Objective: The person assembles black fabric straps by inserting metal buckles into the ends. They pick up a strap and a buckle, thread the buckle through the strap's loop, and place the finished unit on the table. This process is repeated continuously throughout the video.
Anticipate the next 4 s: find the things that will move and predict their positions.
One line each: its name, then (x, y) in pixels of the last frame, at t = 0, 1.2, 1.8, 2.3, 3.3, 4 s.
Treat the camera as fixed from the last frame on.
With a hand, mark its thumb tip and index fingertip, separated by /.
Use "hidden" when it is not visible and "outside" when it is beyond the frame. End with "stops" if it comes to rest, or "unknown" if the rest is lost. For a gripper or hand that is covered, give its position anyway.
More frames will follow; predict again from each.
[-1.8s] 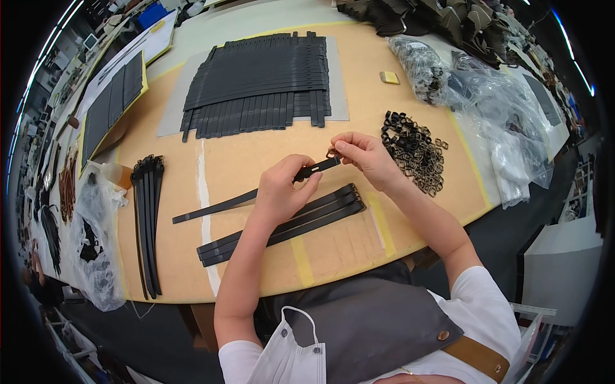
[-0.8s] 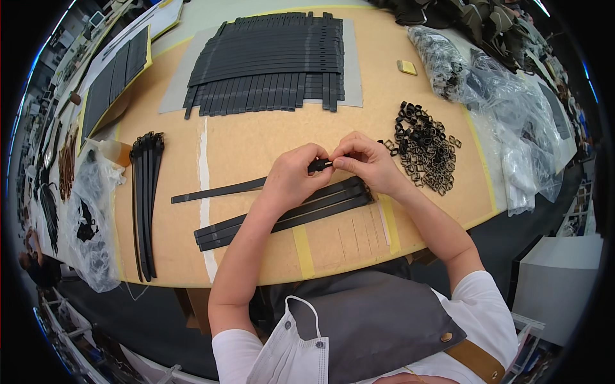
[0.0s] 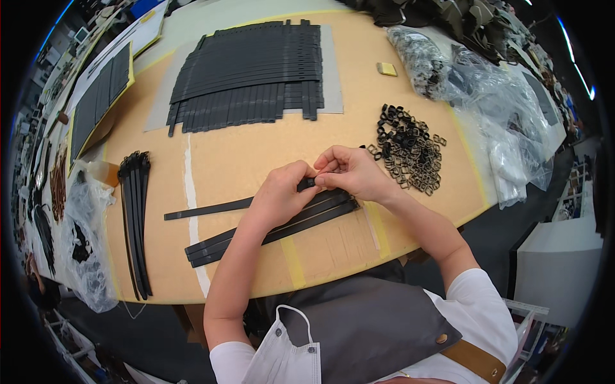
small metal buckle: (314, 180) (311, 178) (316, 171) (314, 165) hidden hidden
left hand: (316, 187)/(311, 179) (318, 183)/(308, 175) (316, 183)/(307, 165) (307, 178)/(302, 165) (317, 190)/(313, 176) (311, 191)/(307, 180)
right hand: (317, 179)/(318, 168) (317, 175)/(317, 167) (323, 169)/(321, 159) (341, 144)/(327, 147) (318, 184)/(318, 187) (319, 182)/(320, 186)

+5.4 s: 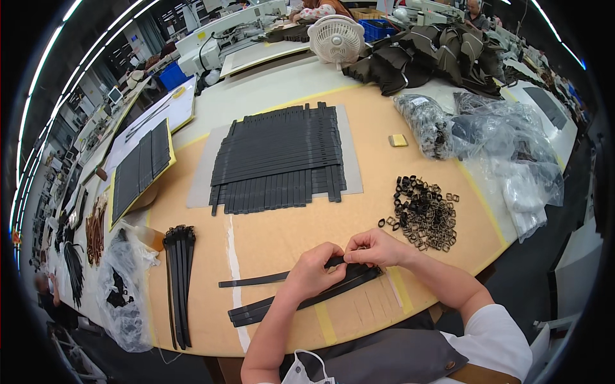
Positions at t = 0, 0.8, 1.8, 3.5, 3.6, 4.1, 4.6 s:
black strap: (285, 276) (288, 274) (291, 269) (298, 288) stops
black strap: (277, 173) (277, 173) (277, 173) (277, 173) (277, 173) (287, 181) (287, 186)
black strap: (277, 168) (277, 168) (277, 168) (277, 168) (277, 168) (286, 176) (287, 180)
grey sheet stacked with black straps: (277, 160) (277, 160) (277, 160) (279, 162) (278, 163) (285, 171) (287, 175)
left hand: (345, 265)/(339, 256) (348, 268)/(344, 259) (343, 258)/(339, 248) (196, 197)/(190, 199) (193, 195)/(190, 197) (196, 219)/(195, 220) (196, 232)/(190, 220)
right hand: (346, 258)/(347, 261) (346, 262)/(351, 265) (350, 247)/(359, 252) (366, 172)/(367, 176) (361, 175)/(363, 180) (375, 176)/(384, 181) (356, 165)/(359, 161)

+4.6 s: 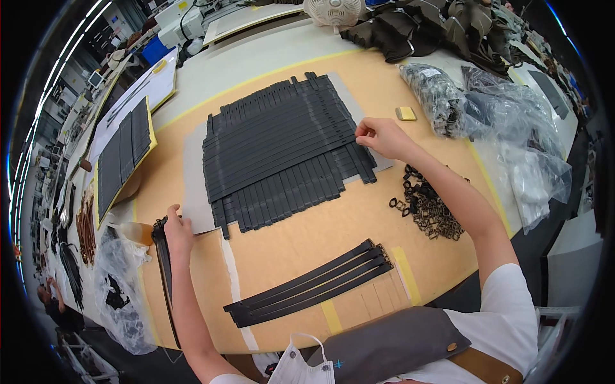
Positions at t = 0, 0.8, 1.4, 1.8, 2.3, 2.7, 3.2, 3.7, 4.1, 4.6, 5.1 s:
black strap: (283, 166) (279, 186) (292, 267) (301, 258) (291, 260) (287, 263) (295, 271) (300, 270) (293, 272) (286, 273) (284, 274)
small metal buckle: hidden hidden hidden hidden hidden hidden hidden hidden (398, 203) (382, 211) (368, 217)
small black keeper loop: hidden (394, 203) (394, 203) (394, 203) (371, 201) (350, 215) (340, 239) (338, 242) (335, 241) stops
left hand: (185, 222)/(178, 209) (246, 205)/(236, 171) (327, 250)/(324, 229) (345, 233)/(342, 220) (342, 233)/(339, 221) (335, 230)/(332, 220) (347, 243)/(340, 226) (352, 244)/(347, 231) (348, 242)/(340, 234) stops
right hand: (360, 141)/(364, 136) (350, 173)/(350, 168) (352, 232)/(351, 226) (389, 189)/(386, 180) (373, 206)/(367, 203) (356, 213)/(347, 214) (346, 232)/(343, 234) (403, 189)/(405, 185) (405, 204)/(409, 199) (386, 214)/(392, 209) (369, 211)/(372, 210)

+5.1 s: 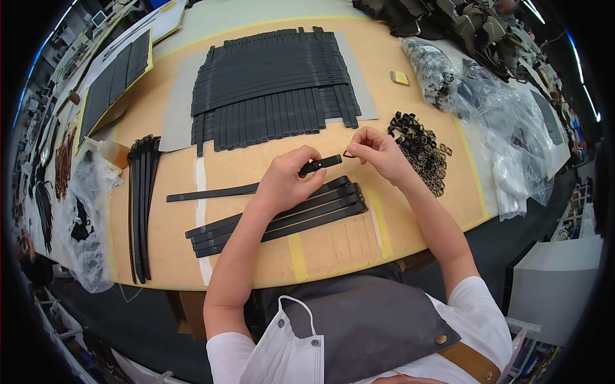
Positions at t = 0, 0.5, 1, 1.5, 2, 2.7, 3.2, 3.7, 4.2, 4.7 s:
black strap: (254, 187) (249, 191) (253, 193) (255, 192) (257, 191) (259, 186) (260, 186) (260, 194) (263, 192) (264, 194)
small metal buckle: (348, 154) (332, 156) (325, 171) (323, 176) (323, 179) (323, 171) (330, 166) (335, 171) hidden hidden
small black keeper loop: (309, 167) (312, 164) (314, 172) (313, 175) (312, 179) (313, 173) (313, 170) (316, 173) hidden hidden
left hand: (322, 172)/(316, 161) (320, 169)/(312, 158) (325, 179)/(319, 167) (323, 182)/(318, 172) (318, 185)/(314, 176) (328, 179)/(320, 164) (321, 177)/(316, 164) (323, 182)/(319, 169) (324, 185)/(321, 174) (323, 187)/(320, 175)
right hand: (350, 147)/(352, 149) (336, 155)/(339, 152) (329, 172)/(328, 166) (330, 176)/(330, 171) (330, 180)/(329, 174) (327, 169)/(328, 158) (341, 151)/(333, 152) (338, 164)/(328, 157) (331, 177)/(333, 180) (333, 177)/(335, 181)

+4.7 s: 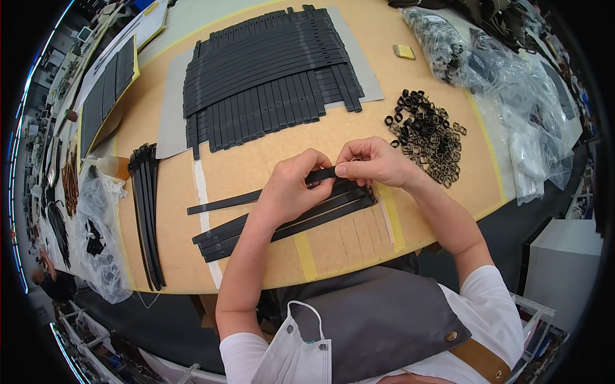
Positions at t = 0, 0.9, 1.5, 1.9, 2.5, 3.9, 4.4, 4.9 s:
black strap: (265, 195) (265, 197) (266, 194) (265, 196) (263, 192) (274, 207) (282, 207) (282, 207)
black strap: (264, 81) (264, 81) (264, 81) (264, 81) (264, 81) (257, 87) (270, 134) (261, 174)
left hand: (327, 180)/(324, 169) (330, 181)/(326, 169) (335, 184)/(332, 172) (321, 185)/(332, 162) (321, 180)/(328, 158) (300, 196)/(299, 187) (221, 139)/(226, 123) (324, 164)/(321, 149)
right hand: (337, 171)/(340, 173) (335, 170)/(341, 174) (335, 174)/(339, 179) (329, 178)/(339, 179) (325, 173)/(329, 181) (336, 74)/(338, 68) (370, 121)/(366, 120) (359, 133)/(359, 124)

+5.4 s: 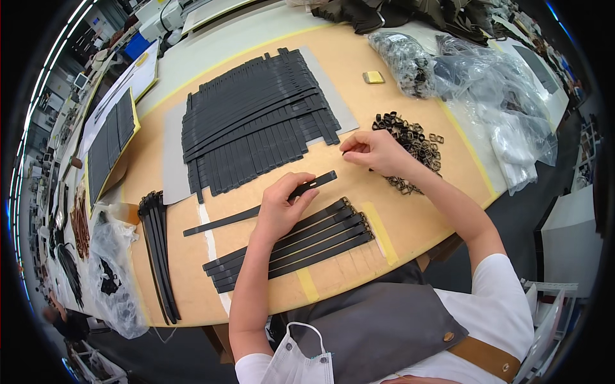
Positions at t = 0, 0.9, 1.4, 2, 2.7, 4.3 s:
black strap: (259, 210) (265, 216) (265, 216) (259, 215) (252, 224) (253, 225)
small metal buckle: hidden hidden hidden (366, 152) (326, 196) (321, 198)
small black keeper loop: (344, 154) (304, 195) (301, 194) (301, 194) (304, 202) (303, 204)
left hand: (316, 192)/(312, 177) (318, 197)/(312, 186) (313, 197)/(307, 187) (313, 196)/(308, 185) (315, 208)/(312, 197) (315, 208)/(309, 199)
right hand: (347, 157)/(345, 153) (340, 153)/(339, 154) (392, 161)/(393, 157) (370, 157)/(372, 153) (326, 195)/(326, 194) (324, 195)/(313, 189)

